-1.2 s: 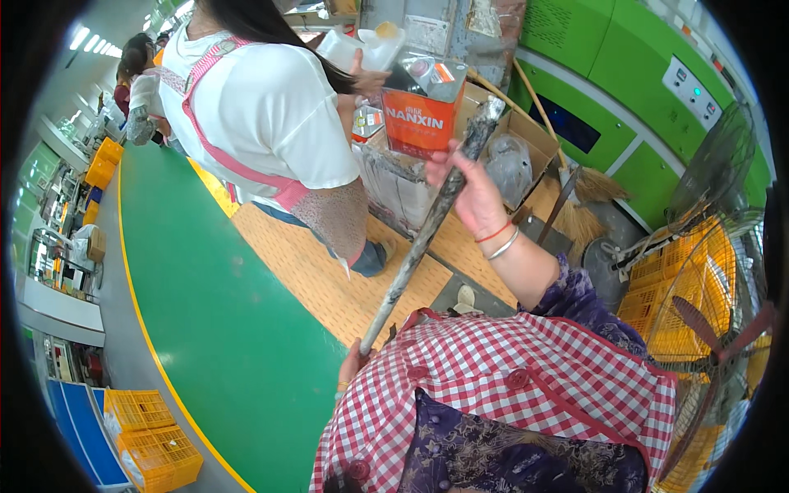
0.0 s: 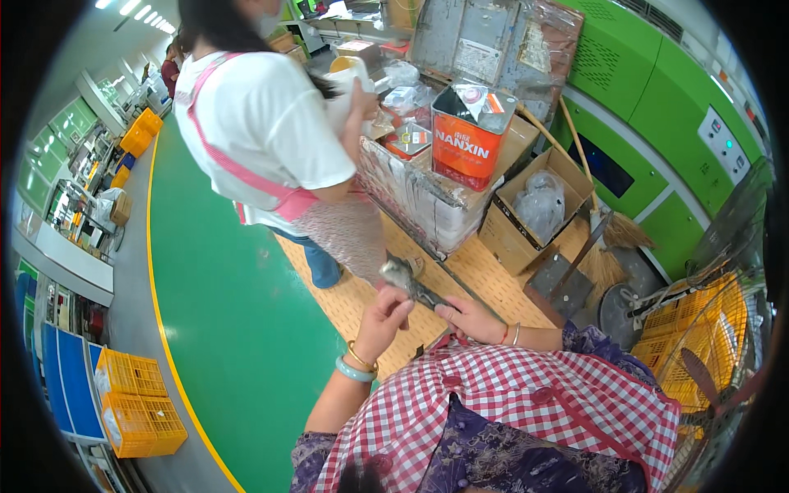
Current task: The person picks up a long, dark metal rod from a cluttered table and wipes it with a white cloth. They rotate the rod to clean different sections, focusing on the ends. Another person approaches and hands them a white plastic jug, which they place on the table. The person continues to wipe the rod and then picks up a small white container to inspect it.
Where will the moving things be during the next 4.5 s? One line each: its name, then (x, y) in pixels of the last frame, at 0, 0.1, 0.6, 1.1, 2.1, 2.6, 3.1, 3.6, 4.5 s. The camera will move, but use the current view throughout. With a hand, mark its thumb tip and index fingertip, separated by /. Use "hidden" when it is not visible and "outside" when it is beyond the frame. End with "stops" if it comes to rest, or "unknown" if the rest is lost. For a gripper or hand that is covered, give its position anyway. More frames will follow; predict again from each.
long dark metal rod: (423, 293) (425, 313) (427, 293) (384, 176) (370, 143) (347, 155) (372, 165) (352, 116) (370, 114)
left hand: (410, 305)/(408, 307) (411, 321)/(407, 326) (404, 286)/(403, 293) (352, 145)/(352, 150) (362, 141)/(364, 146) (342, 157)/(342, 162) (307, 138)/(311, 142) (344, 96)/(345, 103) (354, 94)/(361, 89)
right hand: (438, 311)/(440, 318) (439, 322)/(443, 329) (443, 312)/(444, 306) (426, 224)/(427, 221) (361, 153)/(373, 150) (338, 160)/(348, 159) (366, 157)/(377, 161) (339, 113)/(347, 115) (369, 106)/(378, 109)

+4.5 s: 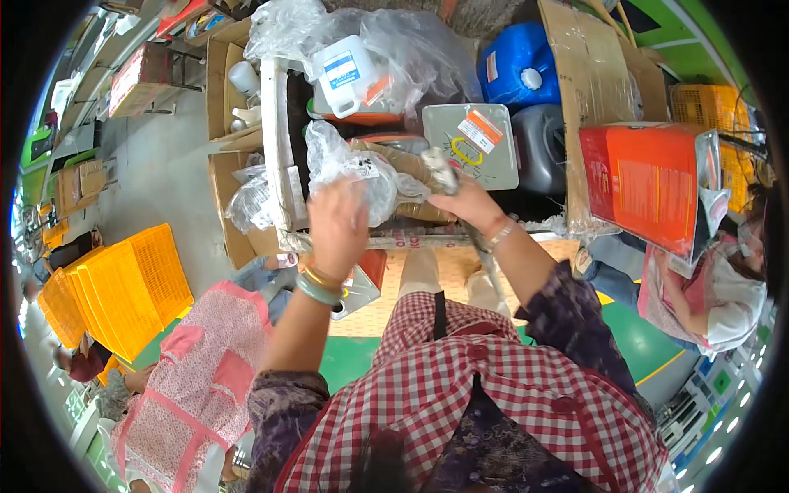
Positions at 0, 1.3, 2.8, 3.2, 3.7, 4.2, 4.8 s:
long dark metal rod: (466, 219) (422, 212) (436, 207) (438, 207) (440, 205) (438, 209) (504, 213)
crumpled clear plastic bag: (349, 173) (342, 181) (280, 237) stops
round translucent lid: (366, 190) (366, 190) (366, 190) (372, 197) (373, 226) (297, 230) (370, 188)
small white tub with black contents: (367, 191) (367, 191) (367, 191) (367, 191) (367, 191) (372, 205) (433, 185)
left hand: (368, 210)/(361, 183) (372, 226)/(354, 219) (351, 246)/(345, 232) (376, 240)/(376, 231) (370, 265)/(373, 260) (286, 261)/(288, 250) (344, 203)/(349, 197)
right hand: (430, 198)/(433, 175) (393, 206)/(403, 192) (407, 195)/(413, 190) (409, 195)/(415, 189) (412, 195)/(417, 191) (408, 192)/(414, 189) (486, 179)/(490, 177)

